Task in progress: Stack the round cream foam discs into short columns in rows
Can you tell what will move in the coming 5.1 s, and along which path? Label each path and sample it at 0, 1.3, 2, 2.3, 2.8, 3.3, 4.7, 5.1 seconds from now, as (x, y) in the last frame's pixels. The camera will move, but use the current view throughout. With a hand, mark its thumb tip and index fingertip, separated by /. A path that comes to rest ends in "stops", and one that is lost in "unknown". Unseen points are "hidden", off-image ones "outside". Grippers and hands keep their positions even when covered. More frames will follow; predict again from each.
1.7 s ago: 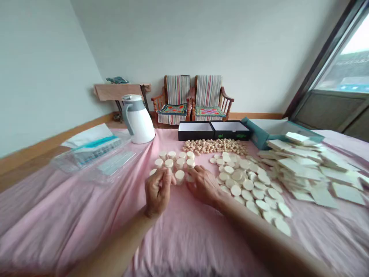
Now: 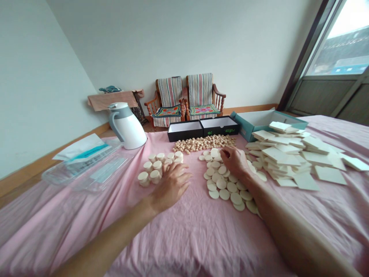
left hand: (190, 183)/(194, 180) (179, 177)/(182, 174) (164, 182)/(172, 171) (167, 183)/(175, 177) (169, 181)/(174, 179) (190, 186)/(193, 183) (183, 180)/(184, 181) (214, 183)/(222, 178)

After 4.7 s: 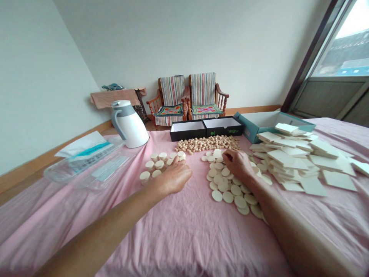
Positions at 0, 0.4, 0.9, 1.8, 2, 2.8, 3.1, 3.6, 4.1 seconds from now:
round cream foam disc: hidden hidden (189, 171) (183, 177) (183, 177) hidden hidden hidden hidden
round cream foam disc: (217, 195) (217, 195) (217, 195) (217, 197) (215, 199) (184, 177) (182, 176) hidden hidden
round cream foam disc: hidden hidden hidden hidden hidden hidden hidden (206, 172) (184, 179)
left hand: (185, 181)/(186, 182) (217, 185)/(226, 180) (190, 175)/(194, 170) (222, 208)/(223, 197) (218, 205)/(221, 199) (183, 176)/(192, 169) (207, 178)/(214, 176) (207, 175)/(213, 171) (186, 176)/(184, 170)

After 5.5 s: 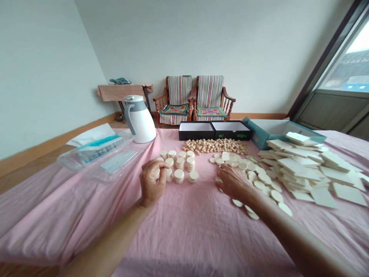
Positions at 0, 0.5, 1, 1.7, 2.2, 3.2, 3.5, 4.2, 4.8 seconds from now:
round cream foam disc: (219, 180) (218, 181) (193, 174) (192, 174) (192, 174) (192, 174) (192, 174) hidden hidden
round cream foam disc: hidden hidden hidden hidden (216, 160) (211, 169) (198, 168) (193, 173) (193, 173)
right hand: (219, 180)/(221, 180) (218, 182)/(219, 180) (196, 175)/(195, 173) (202, 182)/(200, 185) (219, 162)/(213, 159) (213, 171)/(209, 168) (203, 171)/(195, 164) (220, 156)/(213, 153) (219, 166)/(213, 165)

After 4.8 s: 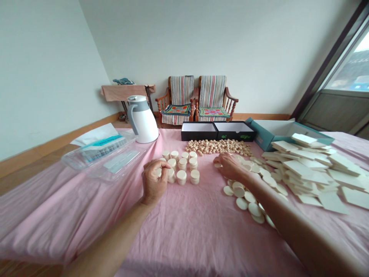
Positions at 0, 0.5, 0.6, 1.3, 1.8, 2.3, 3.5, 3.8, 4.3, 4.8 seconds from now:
round cream foam disc: (218, 165) (207, 187) (202, 194) (177, 193) (158, 193) (157, 194) (157, 194) hidden hidden hidden
round cream foam disc: (228, 191) (228, 191) (228, 191) (228, 191) (228, 191) (228, 191) (204, 203) (163, 189) (157, 190) (158, 190)
left hand: (165, 168)/(170, 170) (167, 169)/(172, 172) (171, 173)/(177, 177) (201, 206)/(207, 208) (157, 196)/(159, 196) (211, 205)/(216, 206) (204, 209)/(205, 206) (163, 194)/(165, 190) (159, 195)/(160, 192) (158, 196)/(159, 193)
right hand: (222, 167)/(216, 166) (205, 190)/(206, 187) (204, 186)/(206, 184) (225, 165)/(227, 172) (224, 167)/(226, 172) (239, 159)/(239, 166) (233, 162)/(235, 169) stops

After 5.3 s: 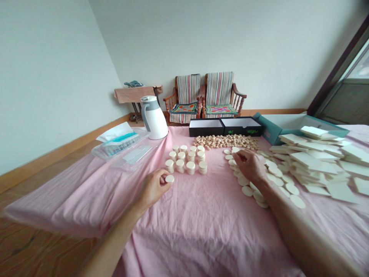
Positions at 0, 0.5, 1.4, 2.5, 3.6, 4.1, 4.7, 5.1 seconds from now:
round cream foam disc: hidden hidden hidden (217, 162) (170, 177) (170, 177) (170, 177) hidden
round cream foam disc: hidden hidden hidden hidden (237, 162) (237, 163) (179, 176) (169, 176)
left hand: (171, 182)/(171, 178) (171, 181)/(168, 178) (173, 181)/(169, 178) (170, 181)/(167, 176) (171, 181)/(169, 170) (170, 181)/(169, 174) stops
right hand: (236, 155)/(238, 162) (230, 155)/(234, 163) (229, 157)/(233, 165) (217, 166)/(214, 161) (242, 165)/(238, 161) (239, 165)/(238, 165) (180, 179)/(180, 176) (174, 176)/(174, 174)

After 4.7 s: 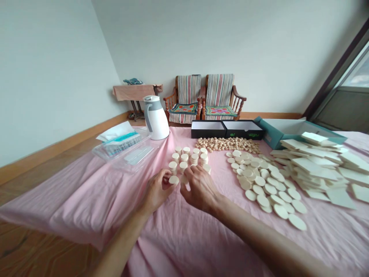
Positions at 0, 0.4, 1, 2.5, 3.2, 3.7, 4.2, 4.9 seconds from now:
round cream foam disc: (184, 179) (173, 178) (174, 179) (174, 180) (175, 181) (206, 150) (219, 151) (214, 151)
left hand: (174, 184)/(173, 177) (173, 184)/(173, 177) (176, 183)/(173, 175) (176, 185)/(180, 174) (174, 183)/(179, 184) (207, 155)/(208, 152) (216, 154)/(218, 153) (202, 152)/(204, 149)
right hand: (185, 183)/(185, 179) (179, 178)/(179, 177) (184, 188)/(179, 189) (236, 163)/(234, 160) (236, 163)/(235, 160) (240, 159)/(238, 158) (240, 158)/(238, 156) (235, 159)/(232, 155)

